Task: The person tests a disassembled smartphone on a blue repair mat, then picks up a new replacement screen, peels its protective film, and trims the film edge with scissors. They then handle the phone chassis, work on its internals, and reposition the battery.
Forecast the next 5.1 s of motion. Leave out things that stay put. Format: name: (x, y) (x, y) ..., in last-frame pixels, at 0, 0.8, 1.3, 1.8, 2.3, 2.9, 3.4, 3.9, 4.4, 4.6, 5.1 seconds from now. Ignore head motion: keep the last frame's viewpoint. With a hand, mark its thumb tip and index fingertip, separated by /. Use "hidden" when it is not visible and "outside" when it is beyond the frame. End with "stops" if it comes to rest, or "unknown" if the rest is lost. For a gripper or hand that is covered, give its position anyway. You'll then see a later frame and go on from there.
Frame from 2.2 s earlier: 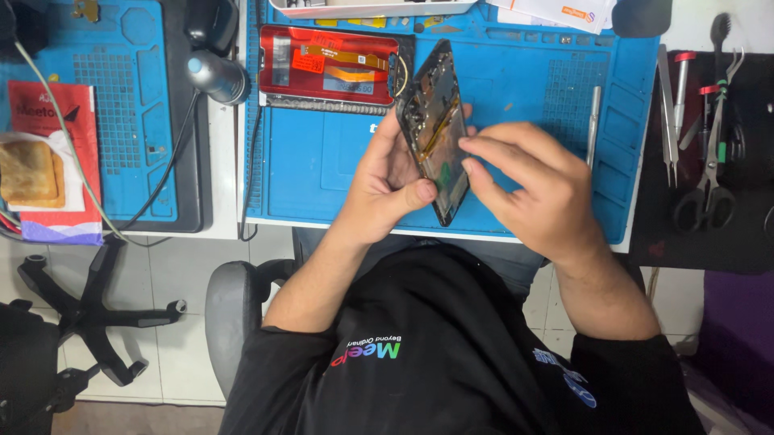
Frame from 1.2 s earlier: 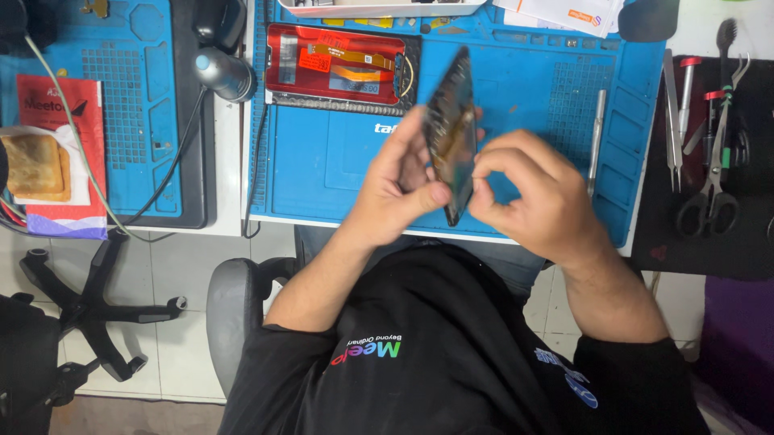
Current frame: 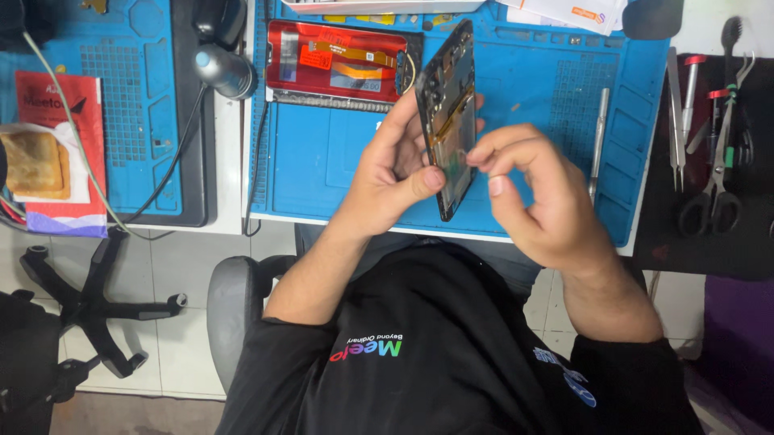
smartphone chassis: (447, 121) (452, 120) (436, 118) (435, 122) (441, 126) (437, 110) (443, 107) (445, 110) (448, 119) (439, 127) (422, 129)
silver phone battery with green pull tab: (453, 151) (458, 150) (446, 151) (445, 155) (449, 158) (443, 141) (447, 142) (451, 143) (455, 143) (456, 148) (496, 146)
left hand: (439, 181)/(429, 87) (450, 193)/(432, 103) (428, 183)/(423, 88) (429, 189)/(419, 90) (431, 197)/(424, 94) (446, 179)/(420, 88) (451, 181)/(427, 106) (466, 188)/(429, 96) (467, 181)/(431, 90) (467, 182)/(430, 83) (431, 177)/(405, 73)
right hand: (486, 181)/(493, 171) (464, 155)/(474, 135) (468, 153)/(475, 145) (458, 165)/(464, 150) (461, 167)/(471, 152) (467, 175)/(476, 163) (462, 168)/(453, 157) (460, 163)/(453, 156) (473, 165)/(490, 150) (480, 168)/(500, 150) (544, 148)/(542, 118)

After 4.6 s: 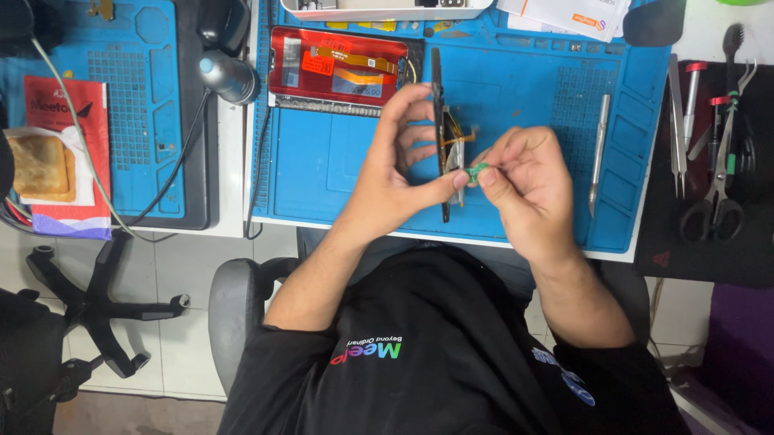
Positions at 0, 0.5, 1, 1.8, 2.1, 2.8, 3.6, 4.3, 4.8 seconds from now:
smartphone chassis: (439, 133) (422, 135) (424, 122) (457, 117) (465, 119) (444, 153) stops
silver phone battery with green pull tab: (456, 155) (496, 152) (484, 179) (533, 157) (539, 162) (549, 148) (571, 213) (541, 144) (536, 153)
left hand: (466, 188)/(430, 90) (431, 183)/(405, 80) (400, 142)/(405, 68) (369, 126)/(480, 104) (386, 119)/(486, 106) (444, 155)/(421, 103) (522, 234)/(527, 221) unknown
right hand: (480, 174)/(500, 157) (544, 155)/(542, 125) (488, 207)/(481, 136) (508, 180)/(518, 140) (519, 182)/(529, 144) (523, 169)/(550, 122) (552, 208)/(594, 225) (509, 170)/(552, 101) (510, 176)/(542, 112)

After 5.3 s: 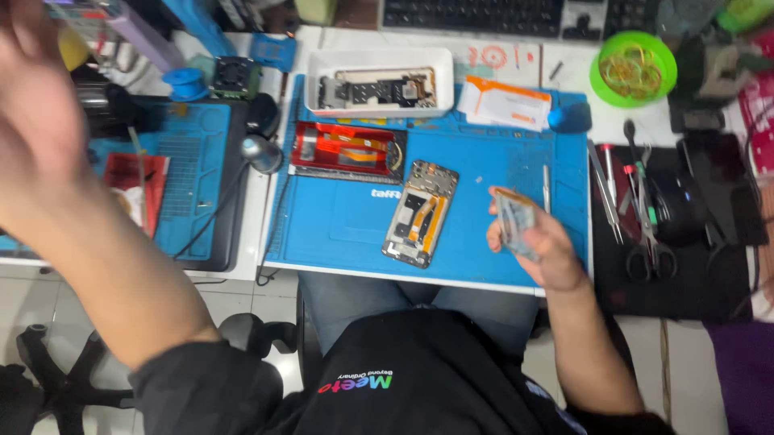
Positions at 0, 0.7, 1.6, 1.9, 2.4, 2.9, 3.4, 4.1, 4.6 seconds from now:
silver phone battery with green pull tab: (515, 222) (545, 139) (509, 166) (509, 165) (509, 165) (502, 157) (507, 160) (517, 162) (510, 170)
blue battery tester board: hidden (484, 92) (509, 136) (504, 134) (501, 133) (494, 139) (500, 141) (508, 142) (501, 140)
left hand: outside/(46, 15) (434, 150)/(434, 109) (465, 192)/(473, 138) (468, 194)/(475, 137) (468, 193)/(476, 134) (462, 190)/(466, 136) (462, 195)/(472, 138) stops
right hand: (524, 232)/(494, 190) (544, 181)/(542, 117) (481, 196)/(479, 154) (483, 196)/(481, 154) (482, 195)/(480, 153) (484, 188)/(472, 148) (490, 187)/(488, 145) (496, 189)/(490, 150) (487, 196)/(480, 155)

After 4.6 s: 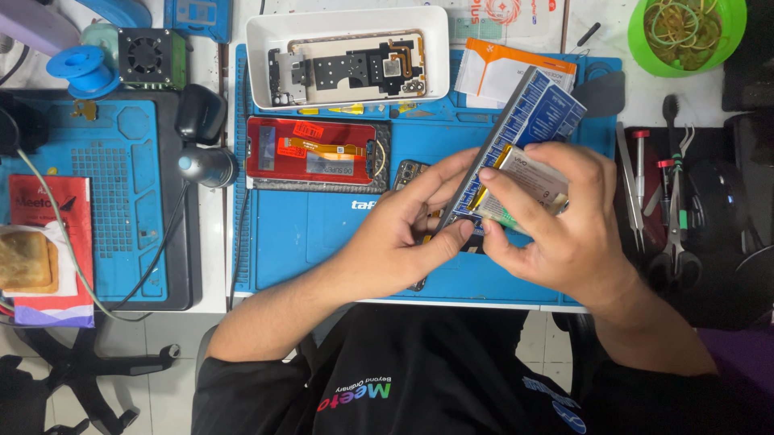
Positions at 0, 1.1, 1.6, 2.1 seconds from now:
silver phone battery with green pull tab: (524, 191) (338, 265) (193, 257) (177, 244)
blue battery tester board: (514, 155) (334, 230) (175, 232) (166, 230)
pale grey cable: (66, 236) (66, 236) (66, 236) (112, 262)
left hand: (464, 232)/(475, 151) (319, 262)/(316, 203) (122, 328)/(89, 316) (130, 314)/(121, 308)
right hand: (492, 215)/(486, 177) (352, 312)/(297, 232) (229, 279)/(143, 234) (204, 270)/(142, 222)

